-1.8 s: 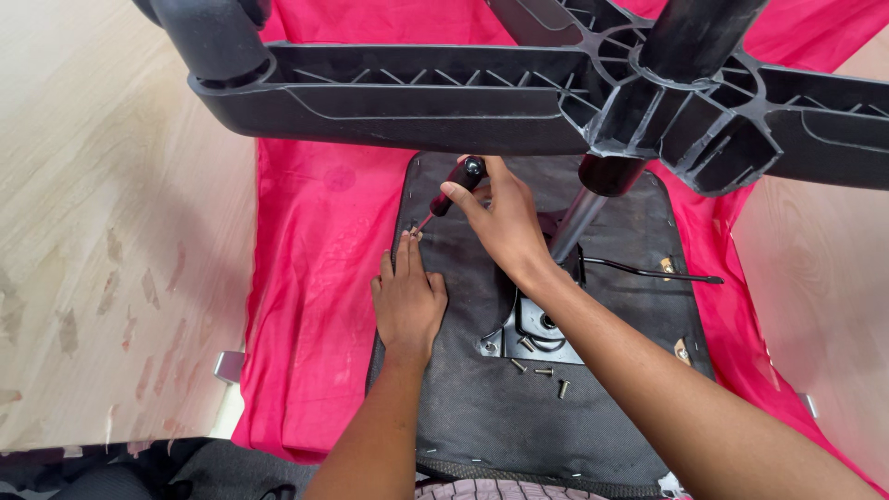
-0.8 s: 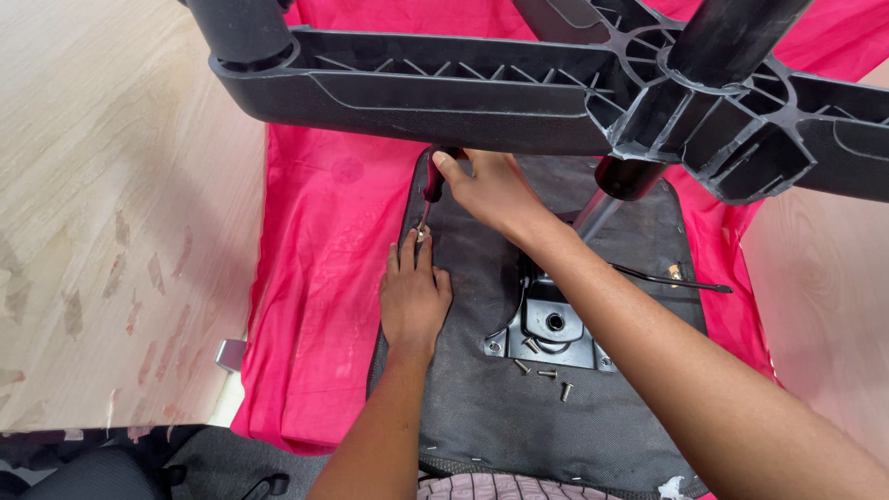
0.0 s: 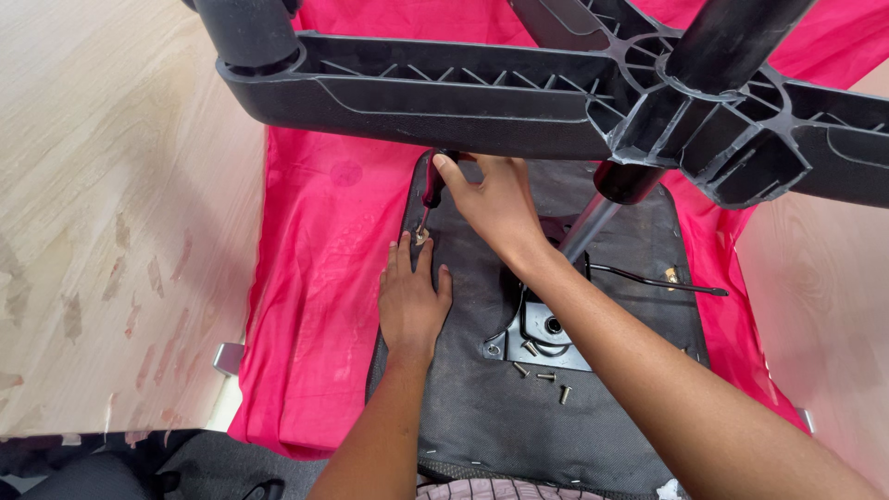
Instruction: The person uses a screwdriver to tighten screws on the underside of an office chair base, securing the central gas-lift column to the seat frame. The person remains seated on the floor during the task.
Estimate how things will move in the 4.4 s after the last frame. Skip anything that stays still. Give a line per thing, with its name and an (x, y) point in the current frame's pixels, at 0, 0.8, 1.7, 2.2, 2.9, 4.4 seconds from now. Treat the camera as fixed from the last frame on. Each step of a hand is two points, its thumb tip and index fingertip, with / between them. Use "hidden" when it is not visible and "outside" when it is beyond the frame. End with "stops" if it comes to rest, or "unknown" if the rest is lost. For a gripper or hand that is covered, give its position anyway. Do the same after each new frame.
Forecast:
right hand: (436, 157)/(441, 147) (431, 167)/(440, 154) (443, 165)/(448, 154) (436, 164)/(443, 157) (427, 177)/(438, 159) (426, 174)/(441, 176)

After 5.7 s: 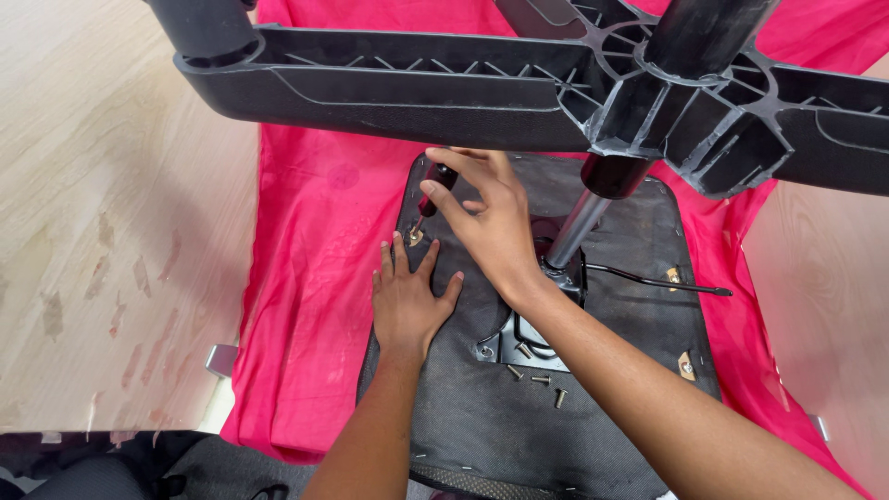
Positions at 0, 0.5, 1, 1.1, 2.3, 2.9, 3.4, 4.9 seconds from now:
right hand: (430, 190)/(432, 155) (431, 187)/(438, 158) (437, 179)/(430, 142) (436, 180)/(435, 140) (441, 165)/(447, 141) (434, 187)/(443, 160) (433, 180)/(435, 146) (443, 175)/(449, 149)

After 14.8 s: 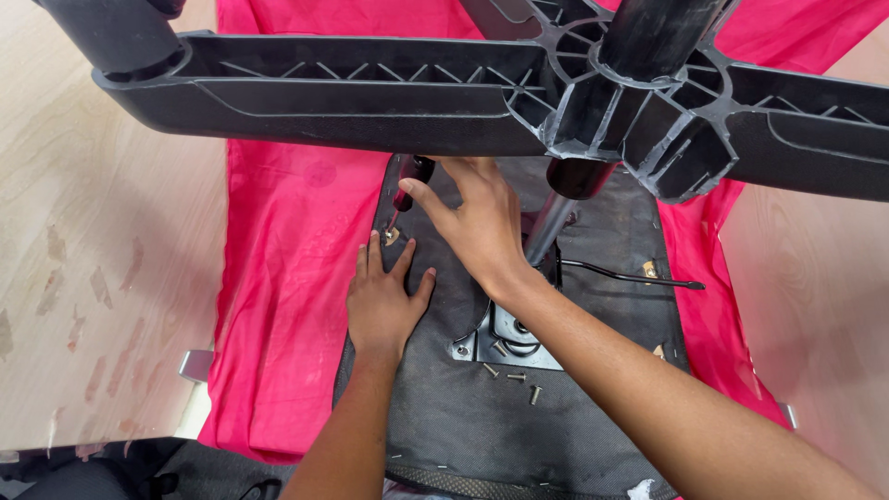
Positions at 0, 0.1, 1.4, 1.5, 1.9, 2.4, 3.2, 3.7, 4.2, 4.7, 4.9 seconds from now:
right hand: (407, 188)/(426, 150) (407, 183)/(424, 157) (399, 165)/(411, 152) (410, 171)/(420, 160) (408, 160)/(415, 147) (407, 166)/(419, 156) (396, 186)/(416, 174) (397, 180)/(415, 161) (393, 173)/(417, 167) (391, 170)/(401, 170) (388, 168)/(403, 159)

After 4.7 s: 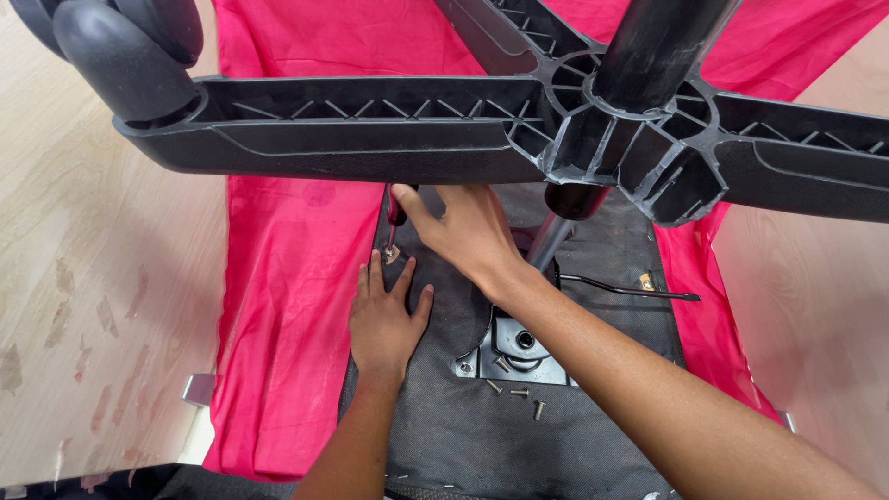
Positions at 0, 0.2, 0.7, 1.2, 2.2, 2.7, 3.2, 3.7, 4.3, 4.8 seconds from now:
right hand: (396, 193)/(406, 191) (393, 191)/(407, 180) (404, 184)/(421, 175) (403, 197)/(421, 195) (397, 190)/(410, 183) (388, 190)/(401, 181) (379, 202)/(404, 184) (386, 201)/(406, 201) (391, 193)/(407, 201) (381, 205)/(406, 185)

